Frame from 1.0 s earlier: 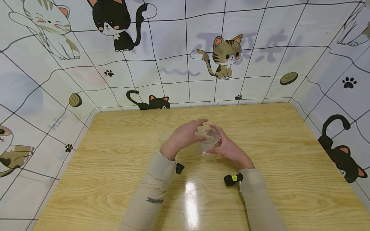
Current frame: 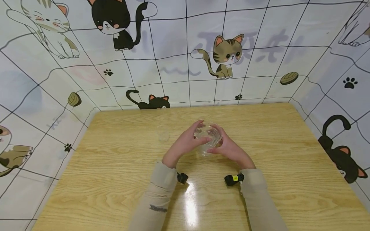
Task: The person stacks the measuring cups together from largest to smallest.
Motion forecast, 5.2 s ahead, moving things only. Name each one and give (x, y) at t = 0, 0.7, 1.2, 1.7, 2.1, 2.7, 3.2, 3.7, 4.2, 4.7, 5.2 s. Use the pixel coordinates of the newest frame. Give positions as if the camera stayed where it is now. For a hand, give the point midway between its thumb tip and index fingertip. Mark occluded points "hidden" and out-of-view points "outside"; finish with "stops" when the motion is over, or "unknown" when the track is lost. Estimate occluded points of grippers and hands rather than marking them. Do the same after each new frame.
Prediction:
left hand: (210, 129) (209, 129) (208, 130) (207, 131) (206, 131) (204, 132) (191, 129) (173, 122) (155, 120) (152, 121) (156, 125)

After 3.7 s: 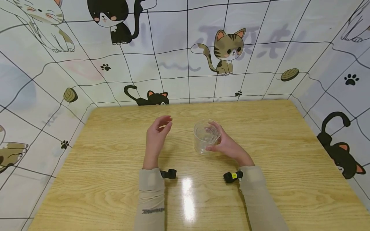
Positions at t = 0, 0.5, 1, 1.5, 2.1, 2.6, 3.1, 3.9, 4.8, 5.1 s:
small clear measuring cup: (162, 130) (162, 130) (162, 130) (162, 130) (162, 130) (162, 130) (166, 130) (168, 131) (169, 133) (170, 133)
left hand: (173, 119) (154, 117) (151, 118) (155, 122) (162, 125) (167, 126) (172, 127) (172, 127) (175, 130) (177, 131)

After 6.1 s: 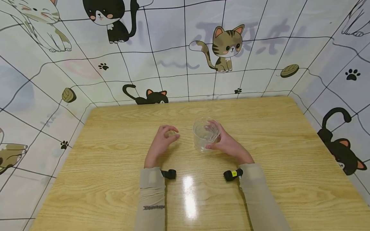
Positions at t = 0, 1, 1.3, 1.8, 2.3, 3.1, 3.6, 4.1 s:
left hand: (181, 134) (175, 131) stops

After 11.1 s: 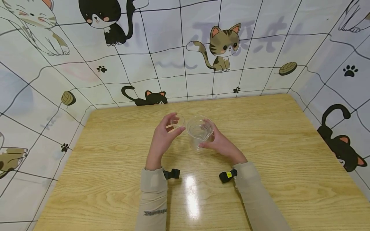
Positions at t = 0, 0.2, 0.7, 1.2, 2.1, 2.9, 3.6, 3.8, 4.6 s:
small clear measuring cup: (177, 123) (178, 123) (177, 122) (177, 122) (178, 119) (181, 119) (184, 119) (186, 120) (192, 123)
left hand: (183, 120) (183, 120) (182, 119) (182, 119) (184, 117) (187, 117) (190, 118) unknown

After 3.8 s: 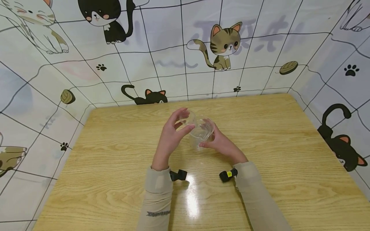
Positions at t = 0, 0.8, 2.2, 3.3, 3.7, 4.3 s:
small clear measuring cup: (186, 119) (192, 122) (193, 124) stops

